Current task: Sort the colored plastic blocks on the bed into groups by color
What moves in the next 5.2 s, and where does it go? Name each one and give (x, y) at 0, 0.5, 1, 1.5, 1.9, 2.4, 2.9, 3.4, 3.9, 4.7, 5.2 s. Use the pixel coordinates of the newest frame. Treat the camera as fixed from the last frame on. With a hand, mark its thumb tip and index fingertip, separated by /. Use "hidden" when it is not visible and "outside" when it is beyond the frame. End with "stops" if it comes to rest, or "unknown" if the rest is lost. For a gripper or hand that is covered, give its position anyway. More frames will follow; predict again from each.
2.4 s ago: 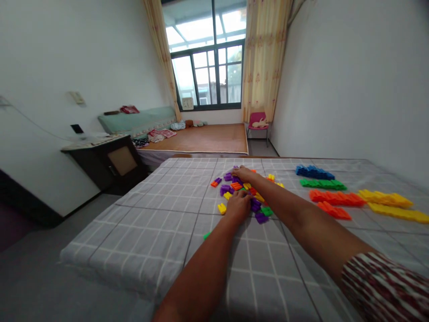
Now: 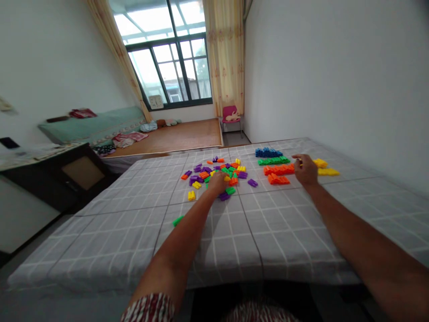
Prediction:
yellow plastic block: (227, 179) (231, 178) (242, 175) (244, 183) (246, 179) (322, 157) (319, 161) hidden hidden hidden hidden
purple plastic block: hidden hidden hidden hidden hidden hidden hidden hidden hidden (227, 172) (232, 180)
left hand: (227, 182)/(229, 177) (231, 183)/(230, 172) (231, 177)/(232, 173) (235, 188)/(238, 179) (234, 186)/(238, 180) (234, 186)/(237, 179) (234, 186)/(237, 179) (233, 185)/(235, 179) (210, 175)/(214, 168) (219, 172)/(221, 172) (229, 180)/(231, 171)
right hand: (295, 162)/(290, 158) (233, 180)/(230, 176) (250, 169)/(244, 162) (250, 180)/(248, 176) (245, 184)/(240, 174) (316, 160)/(323, 156) (317, 164)/(321, 167) (316, 158)/(313, 155) (240, 178)/(240, 173) (223, 175)/(222, 172) (237, 185)/(230, 177)

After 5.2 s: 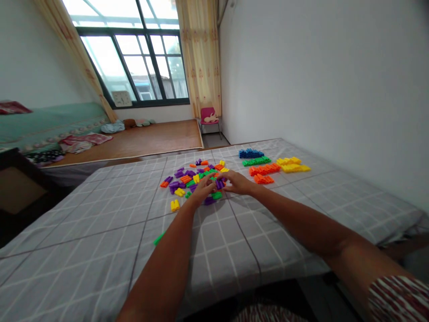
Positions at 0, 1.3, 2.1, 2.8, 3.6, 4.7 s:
purple plastic block: (220, 183) (273, 204) stops
left hand: (217, 184)/(218, 174) (222, 193)/(226, 188) stops
right hand: (226, 189)/(219, 181) (258, 186)/(255, 181) (272, 182)/(269, 178) (270, 173)/(272, 173) (273, 178)/(274, 175) (262, 178)/(260, 177)

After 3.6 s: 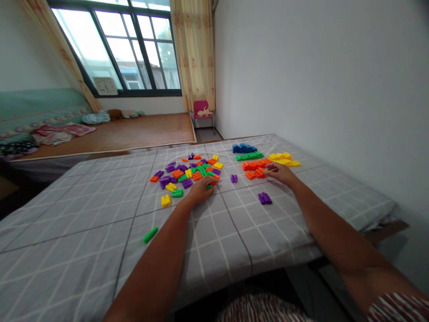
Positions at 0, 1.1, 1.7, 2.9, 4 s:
purple plastic block: (265, 199) (265, 199) (273, 182) (280, 182) (280, 182)
left hand: (214, 188)/(219, 183) (214, 188)/(218, 183) (215, 187)/(218, 183) (160, 184)/(164, 179) (165, 188)/(169, 184)
right hand: (264, 173)/(266, 170) (254, 173)/(252, 172) (277, 187)/(268, 179) (222, 178)/(218, 173) (191, 170)/(192, 174)

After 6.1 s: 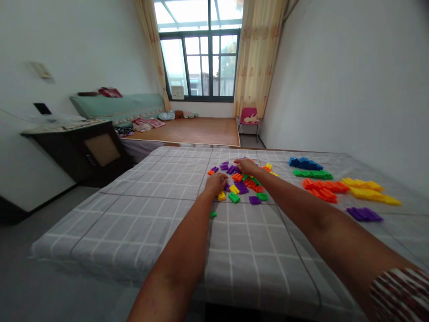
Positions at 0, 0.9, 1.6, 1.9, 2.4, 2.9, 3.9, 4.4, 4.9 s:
orange plastic block: (211, 173) (216, 175) (216, 179) (219, 180) (218, 185) (216, 182) stops
purple plastic block: hidden hidden hidden hidden (227, 165) (319, 178) (386, 213) stops
purple plastic block: (293, 192) (293, 192) (293, 192) (293, 192) (293, 192) (293, 192) (293, 192) (281, 185) (271, 180)
left hand: (226, 180)/(228, 179) (212, 172)/(214, 174) (209, 175)/(213, 172) (214, 177)/(219, 177) (213, 179)/(219, 178) (214, 170)/(219, 170) (257, 187)/(257, 181) (239, 170)/(238, 169) (243, 193)/(240, 184)
right hand: (237, 167)/(234, 163) (241, 167)/(246, 172) (243, 169)/(243, 167) (236, 168)/(237, 169) (228, 169)/(226, 164) (314, 182)/(315, 176) (308, 193)/(303, 186) (271, 186)/(264, 180) (273, 184)/(266, 180)

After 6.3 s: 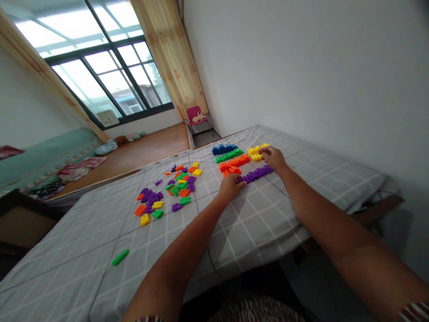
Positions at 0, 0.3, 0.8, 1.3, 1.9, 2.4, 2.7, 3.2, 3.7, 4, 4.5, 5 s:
purple plastic block: (264, 154) (267, 154) (272, 170) hidden hidden hidden hidden hidden hidden hidden hidden hidden
orange plastic block: (192, 169) (192, 169) (192, 169) (192, 169) (192, 169) (192, 169) (189, 173) (232, 156) (244, 165) (243, 171) stops
orange plastic block: hidden hidden hidden hidden hidden hidden hidden (173, 190) (173, 190) (173, 190) (173, 192) (182, 181)
left hand: (245, 183)/(242, 178) (245, 185)/(245, 180) (247, 185)/(248, 179) (252, 185)/(249, 177) (193, 191)/(196, 185) (169, 199)/(168, 195) (169, 198)/(168, 196) (168, 197)/(167, 196) (167, 198)/(167, 195) (165, 198)/(166, 196) (154, 202)/(162, 197) (154, 202)/(162, 197)
right hand: (263, 153)/(259, 151) (266, 155)/(262, 154) (268, 161)/(269, 164) unknown

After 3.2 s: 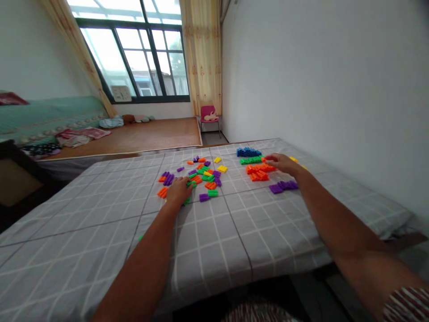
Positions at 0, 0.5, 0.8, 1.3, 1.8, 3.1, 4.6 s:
orange plastic block: (265, 160) (272, 172) (271, 177) (271, 177) (271, 177) hidden hidden
orange plastic block: (197, 179) (197, 179) (197, 179) (197, 182) (211, 172) hidden hidden
purple plastic block: (217, 174) (217, 174) (217, 174) (217, 174) (217, 174) (217, 174) (227, 189)
left hand: (192, 185)/(191, 183) (191, 185)/(190, 183) (189, 185)/(189, 183) (178, 187)/(184, 184) (178, 186)/(184, 184) (192, 189)/(196, 187) (193, 184)/(196, 181)
right hand: (262, 164)/(260, 162) (274, 177)/(269, 174) (267, 166)/(266, 167) (200, 183)/(199, 180) (209, 174)/(210, 170) (224, 178)/(220, 177) (229, 196)/(222, 188)

